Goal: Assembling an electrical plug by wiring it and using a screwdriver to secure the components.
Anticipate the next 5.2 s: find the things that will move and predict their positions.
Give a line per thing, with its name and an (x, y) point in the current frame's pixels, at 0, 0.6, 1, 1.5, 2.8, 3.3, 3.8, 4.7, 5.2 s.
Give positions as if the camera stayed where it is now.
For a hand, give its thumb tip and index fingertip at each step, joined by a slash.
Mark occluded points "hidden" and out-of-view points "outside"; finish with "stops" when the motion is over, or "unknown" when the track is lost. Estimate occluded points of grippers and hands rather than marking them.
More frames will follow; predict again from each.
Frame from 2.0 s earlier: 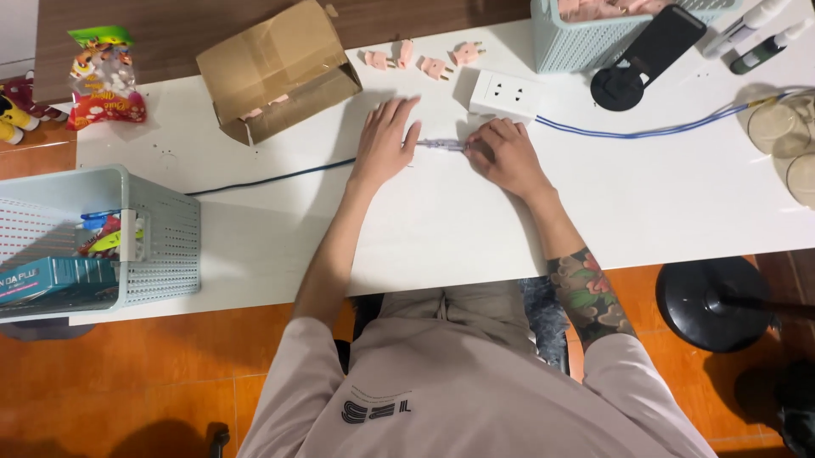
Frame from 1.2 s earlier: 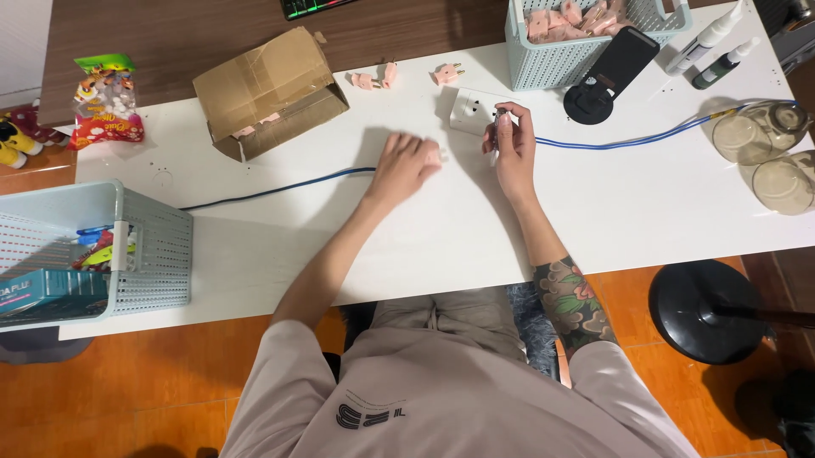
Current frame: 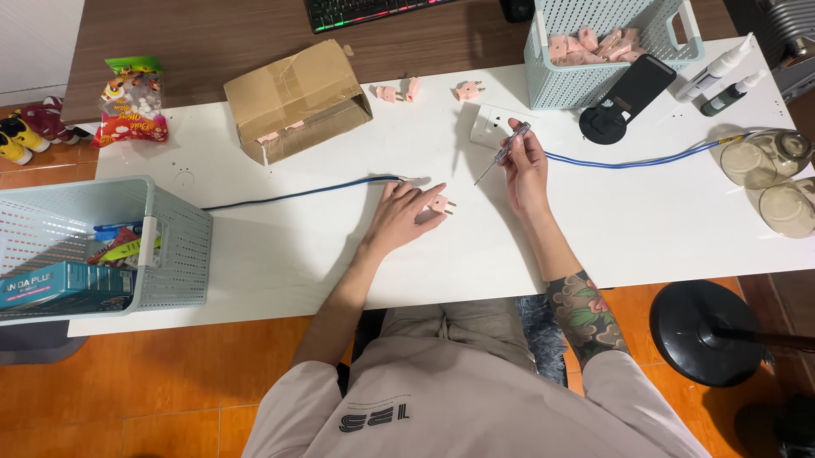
clear-handled tester screwdriver: (504, 151) (499, 153) (500, 152) (499, 154) (496, 155) (493, 156) (490, 158) (494, 148) (480, 159)
pink two-pin plug body: (439, 205) (437, 201) (436, 202) (436, 202) (436, 205) (435, 205) (435, 205) (432, 178) (433, 182)
left hand: (443, 218)/(444, 189) (440, 212)/(444, 192) (437, 213)/(439, 188) (437, 214)/(440, 192) (436, 216)/(439, 194) (436, 217)/(438, 190) (436, 216)/(438, 191) (437, 193)/(431, 171) (436, 193)/(424, 184)
right hand: (517, 137)/(510, 124) (513, 137)/(505, 124) (514, 138)/(506, 124) (513, 137)/(504, 125) (508, 141)/(500, 128) (506, 141)/(498, 130) (503, 142)/(495, 130) (510, 135)/(502, 119) (498, 152)/(498, 142)

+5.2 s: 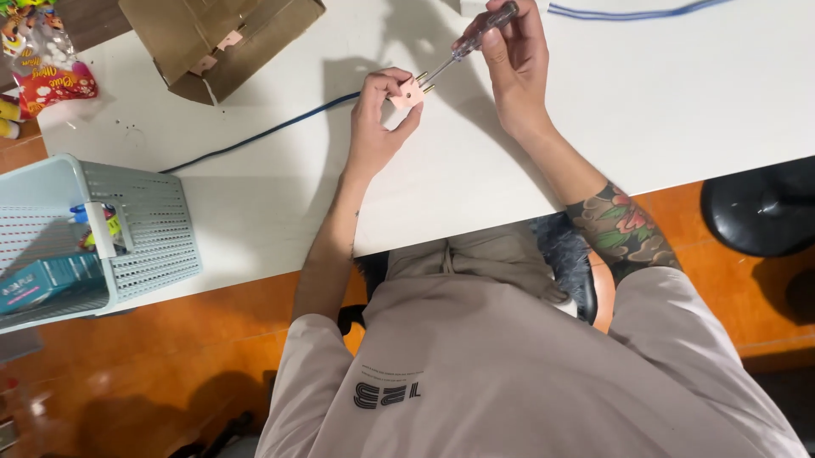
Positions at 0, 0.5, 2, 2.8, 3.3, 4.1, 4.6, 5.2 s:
clear-handled tester screwdriver: (466, 48) (439, 80) (412, 97) (410, 104) (411, 101) (411, 95) (415, 100) (466, 50)
pink two-pin plug body: (407, 94) (414, 103) (419, 115) stops
left hand: (418, 106)/(398, 98) (423, 114)/(407, 97) (431, 132)/(414, 104) (433, 132)/(414, 113) (432, 133)/(413, 116) (431, 131)/(410, 117) (432, 132)/(414, 117) (374, 93)/(366, 92)
right hand: (489, 31)/(489, 14) (455, 81)/(448, 53) (411, 102)/(399, 77) (409, 111)/(395, 88) (409, 107)/(395, 85) (415, 100)/(397, 75) (412, 106)/(402, 84) (471, 48)/(465, 32)

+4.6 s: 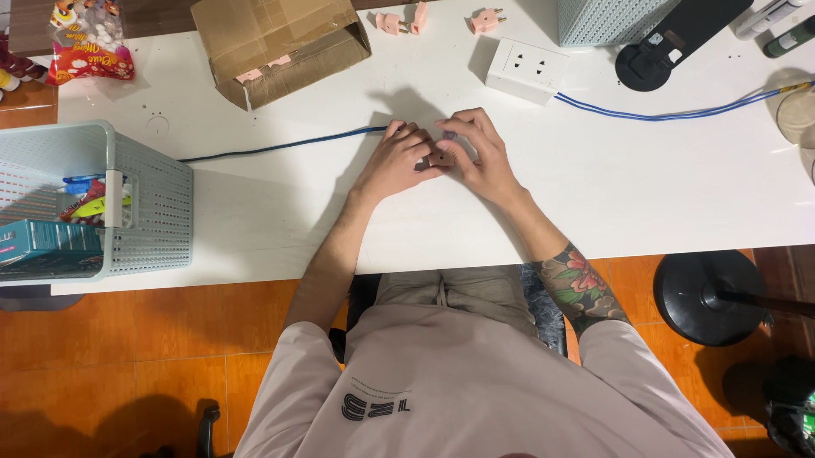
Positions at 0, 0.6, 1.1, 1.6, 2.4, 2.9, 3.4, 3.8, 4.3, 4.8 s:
clear-handled tester screwdriver: (447, 137) (501, 105) (491, 108) (491, 88) (482, 165) (491, 156) (466, 173) (470, 143) (473, 153) (502, 126)
pink two-pin plug body: (439, 159) (440, 157) (440, 156) (440, 137) (400, 107) (399, 102) (396, 103) (407, 113) (437, 157) (437, 163)
tiny metal nut: hidden hidden hidden (440, 149) (444, 155) (439, 146) (433, 137) (428, 129) stops
left hand: (445, 171)/(432, 156) (403, 128)/(395, 125) (446, 172)/(439, 150) (436, 133)/(439, 132) (388, 94)/(398, 82) (385, 90)/(395, 78) (381, 91)/(391, 79) (396, 102)/(406, 92) (442, 169)/(442, 129) (445, 173)/(441, 146)
right hand: (443, 142)/(440, 122) (506, 105)/(502, 92) (477, 108)/(485, 119) (509, 69)/(496, 86) (462, 170)/(440, 165) (463, 157)/(453, 155) (457, 173)/(424, 168) (457, 139)/(439, 132) (443, 167)/(446, 146) (474, 131)/(476, 113)

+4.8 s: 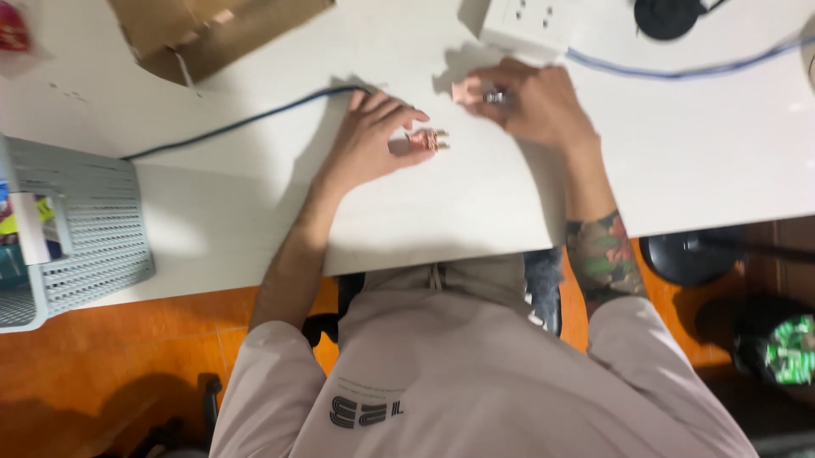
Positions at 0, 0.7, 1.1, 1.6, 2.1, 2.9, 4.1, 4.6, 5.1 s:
clear-handled tester screwdriver: (499, 97) (464, 101) (450, 107) (445, 110) (443, 123) (446, 124) hidden (476, 52) (470, 63)
blue cable with stripped ends: (248, 121) (248, 121) (248, 121) (248, 121) (248, 121) (248, 121) (248, 121) (237, 132) (251, 151)
left hand: (433, 157)/(427, 122) (437, 143)/(426, 132) (440, 140)/(420, 133) (437, 142)/(421, 130) (435, 143)/(417, 133) (435, 142)/(422, 134) (419, 102)/(412, 70) (361, 82)/(361, 91) (397, 98)/(396, 111)
right hand: (466, 105)/(467, 80) (460, 104)/(457, 100) (437, 122)/(447, 97) (438, 125)/(445, 81) (440, 125)/(427, 105) (442, 125)/(432, 106) unknown

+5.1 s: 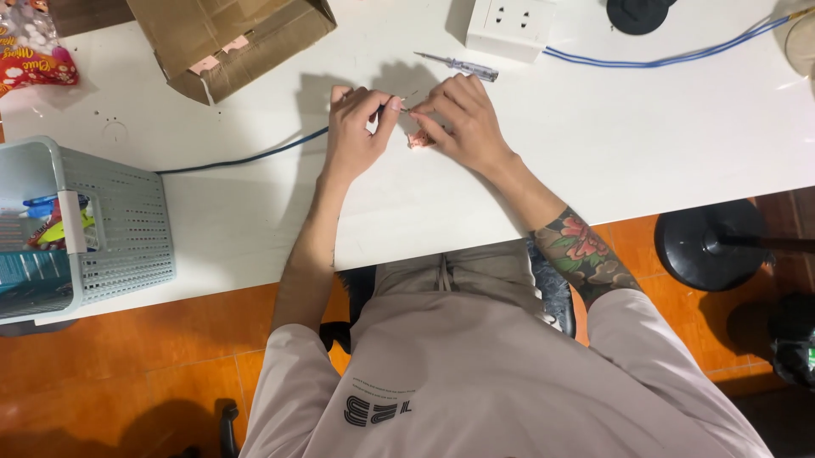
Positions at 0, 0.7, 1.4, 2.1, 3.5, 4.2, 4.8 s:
blue cable with stripped ends: (267, 153) (279, 154) (283, 153) (286, 153) (284, 154) (287, 154) (291, 152)
left hand: (395, 100)/(395, 113) (422, 138)/(412, 132) (414, 126)/(416, 125) (420, 133)/(407, 125) (412, 127)/(408, 137) (417, 144)/(417, 138) (414, 145)/(425, 133)
right hand: (413, 118)/(420, 114) (444, 124)/(443, 114) (439, 127)/(438, 120) (433, 118)/(435, 110) (429, 127)/(431, 120) (433, 135)/(428, 130) (438, 134)/(434, 132)

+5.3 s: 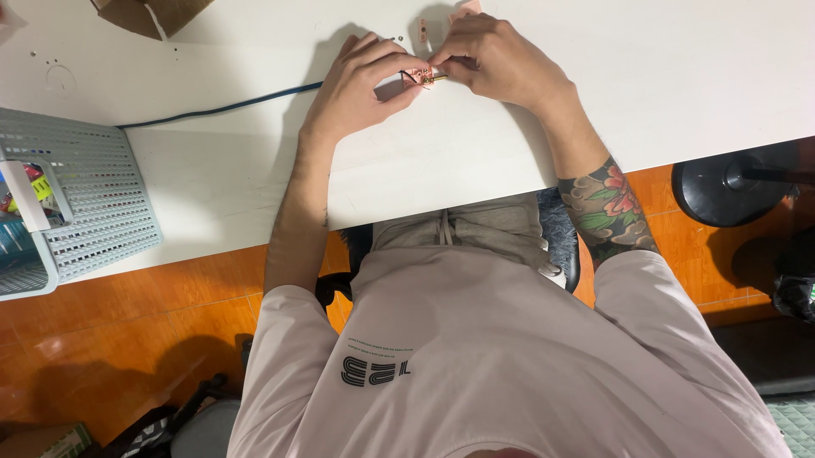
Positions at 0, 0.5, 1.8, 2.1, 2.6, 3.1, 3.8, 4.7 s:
left hand: (419, 83)/(426, 71) (426, 67)/(418, 64) (409, 82)/(407, 69) (409, 83)/(408, 71) (408, 87)/(405, 79) (407, 87)/(405, 80) (405, 89)/(403, 81) (410, 81)/(407, 75)
right hand: (436, 68)/(431, 67) (436, 71)/(432, 69) (427, 64)/(423, 52) (431, 58)/(426, 40) (426, 72)/(426, 57) (421, 65)/(432, 51) (423, 67)/(428, 53) (425, 61)/(435, 51)

